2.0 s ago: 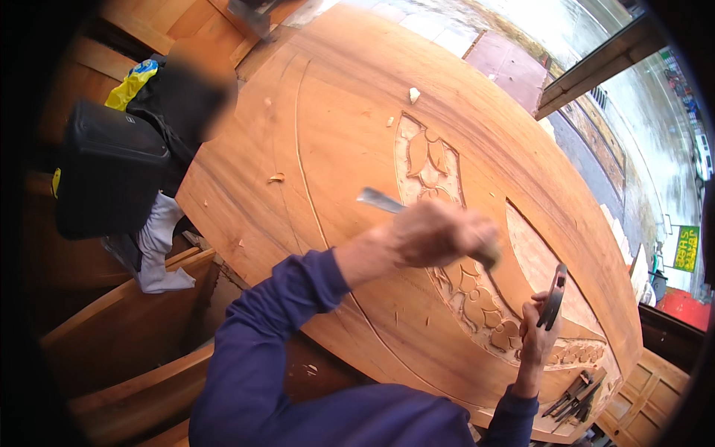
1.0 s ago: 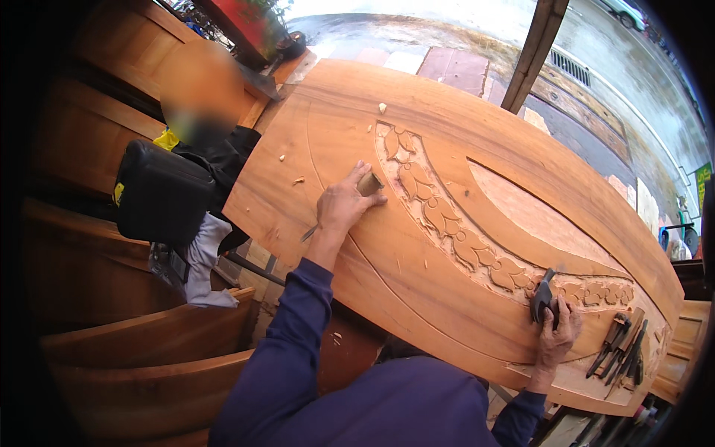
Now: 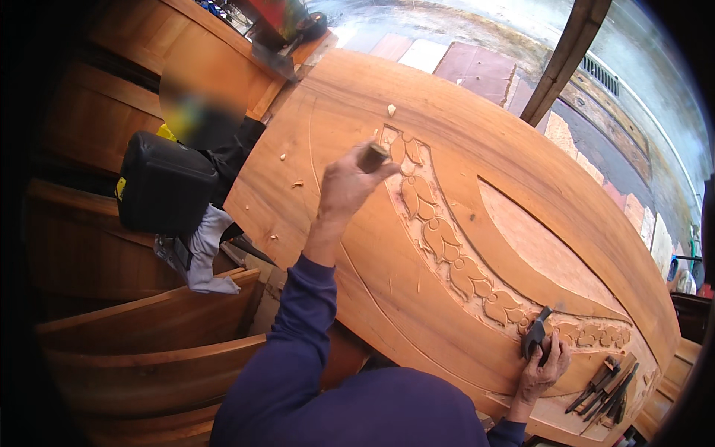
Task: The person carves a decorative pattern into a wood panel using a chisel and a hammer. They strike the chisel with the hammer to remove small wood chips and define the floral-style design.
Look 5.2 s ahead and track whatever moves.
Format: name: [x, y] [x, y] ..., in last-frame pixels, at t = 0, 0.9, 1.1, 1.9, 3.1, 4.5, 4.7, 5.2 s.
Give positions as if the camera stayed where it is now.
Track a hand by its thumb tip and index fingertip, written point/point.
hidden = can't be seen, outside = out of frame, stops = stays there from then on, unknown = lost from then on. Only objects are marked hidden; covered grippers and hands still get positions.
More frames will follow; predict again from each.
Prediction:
wooden-handled chisel: [363, 165] [344, 125] [346, 127] [345, 135] [362, 125] [360, 125] [372, 125] [367, 107]
claw hammer: [538, 339] [543, 342] [544, 341] [544, 341] [352, 107] hidden [369, 87] [438, 69]
left hand: [398, 171]/[376, 146] [344, 101]/[345, 105] [347, 101]/[348, 106] [345, 110]/[342, 115] [379, 110]/[366, 109] [383, 108]/[373, 120] [401, 118]/[390, 102] [389, 91]/[379, 104]
right hand: [541, 347]/[558, 334] [544, 349]/[559, 337] [545, 349]/[561, 337] [544, 349]/[560, 338] [395, 92]/[354, 88] outside [411, 92]/[359, 84] [446, 87]/[423, 45]

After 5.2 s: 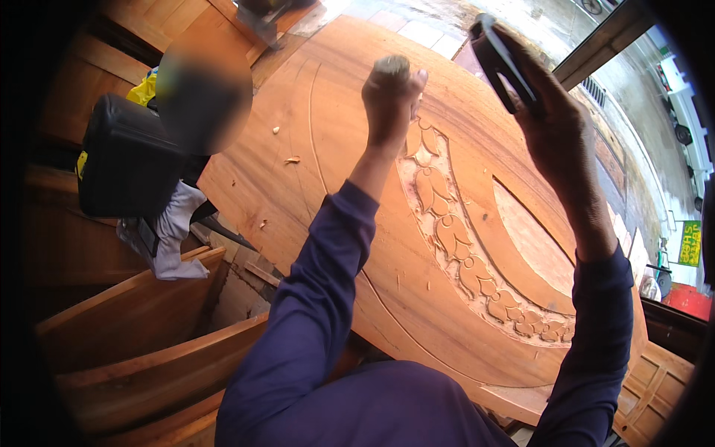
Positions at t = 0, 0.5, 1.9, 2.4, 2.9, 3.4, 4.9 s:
wooden-handled chisel: [394, 85] [392, 102] [397, 70] [402, 107] [353, 159] [363, 118] [427, 68]
claw hammer: [508, 69] hidden [452, 68] [488, 114] [515, 155] [543, 275] [637, 197]
left hand: [423, 72]/[410, 84] [425, 87]/[411, 100] [423, 64]/[415, 73] [436, 101]/[421, 106] [391, 133]/[372, 133] [382, 114]/[360, 89] [471, 68]/[468, 52]

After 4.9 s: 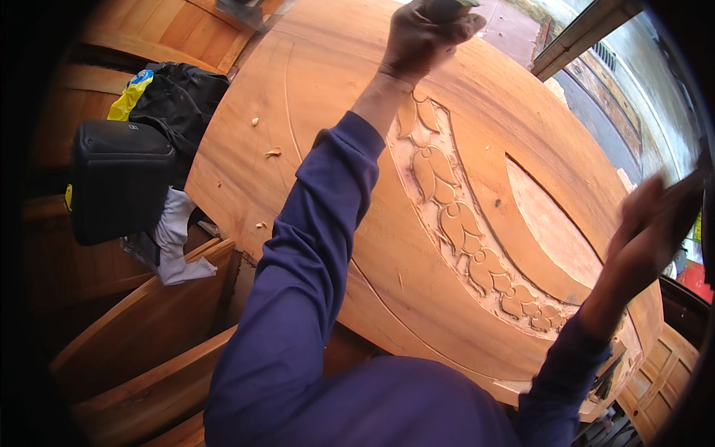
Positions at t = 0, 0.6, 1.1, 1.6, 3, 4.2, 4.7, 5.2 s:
wooden-handled chisel: [433, 28] [450, 43] [444, 39] [445, 38] [421, 33] [413, 36] [407, 23] [400, 37]
claw hammer: [684, 207] [532, 27] [630, 35] hidden hidden hidden [495, 23] hidden
left hand: [488, 27]/[482, 8] [502, 38]/[492, 38] [489, 35]/[481, 24] [480, 28]/[468, 26] [466, 27]/[452, 27] [444, 29]/[432, 35] [430, 14]/[423, 27] [442, 31]/[426, 44]
right hand: [652, 194]/[656, 178] [537, 52]/[534, 9] unknown

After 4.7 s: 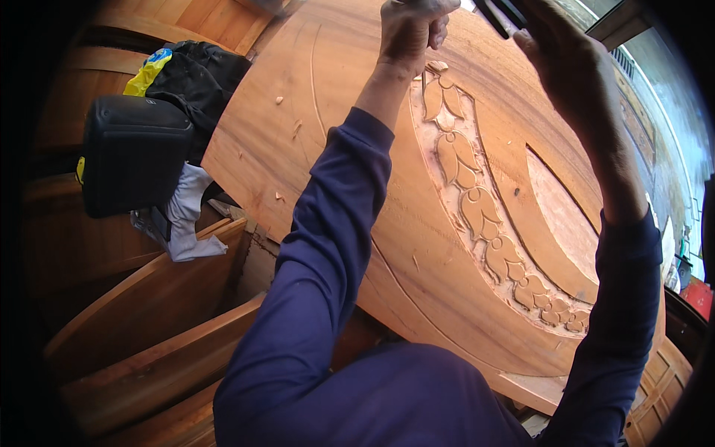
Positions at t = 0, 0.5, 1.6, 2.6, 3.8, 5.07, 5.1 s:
wooden-handled chisel: [422, 13] [416, 26] [322, 195] [312, 182] [306, 192] [314, 160] [312, 153]
claw hammer: [508, 16] hidden [533, 304] [532, 328] [532, 328] [544, 324] [551, 331]
left hand: [444, 6]/[437, 18] [456, 22]/[441, 34] [354, 192]/[321, 170] [346, 154]/[317, 138] [340, 163]/[311, 141] [340, 143]/[314, 130] [340, 136]/[315, 123]

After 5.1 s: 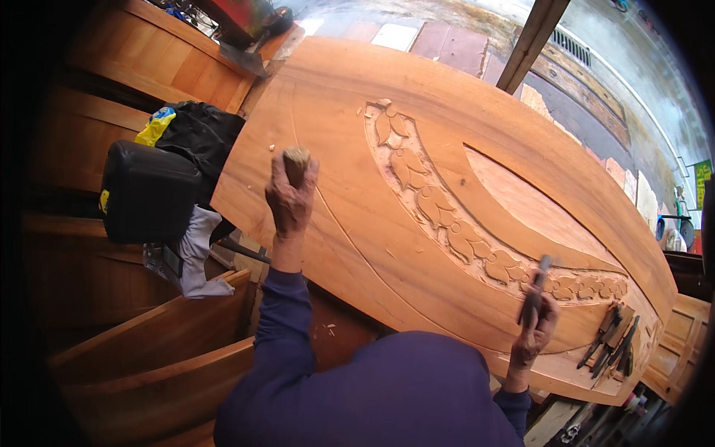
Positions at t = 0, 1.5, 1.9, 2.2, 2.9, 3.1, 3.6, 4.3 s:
wooden-handled chisel: [295, 179] [412, 78] [412, 79] [417, 79] [412, 84] [407, 79] [410, 85] [416, 85]
claw hammer: [534, 297] [514, 287] [514, 286] [527, 264] [440, 54] [488, 60] [495, 53] [506, 44]
left hand: [314, 163]/[295, 156] [443, 49]/[438, 56] [444, 50]/[437, 56] [445, 58]/[441, 56] [440, 70]/[432, 76] [436, 62]/[430, 69] [445, 76]/[432, 79] [446, 75]/[434, 80]
right hand: [526, 307]/[543, 293] [499, 286]/[531, 262] [500, 285]/[531, 261] [505, 269]/[540, 236] [461, 69]/[437, 26] [483, 75]/[480, 31] unknown

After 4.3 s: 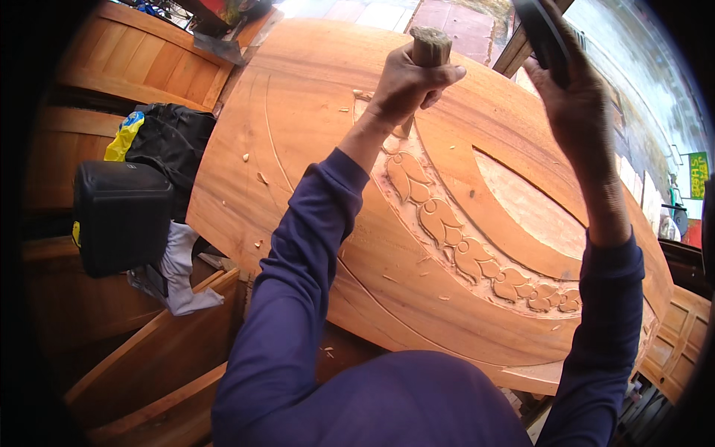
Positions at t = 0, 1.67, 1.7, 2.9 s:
wooden-handled chisel: [421, 78] [380, 80] [382, 80] [329, 102]
claw hammer: [545, 39] [548, 236] [548, 237] [554, 253]
left hand: [461, 68]/[444, 73] [389, 49]/[387, 60] [392, 50]/[389, 60] [333, 66]/[324, 64]
right hand: [530, 62]/[540, 10] [527, 244]/[528, 250] [528, 244]/[528, 250] [532, 260]/[555, 232]

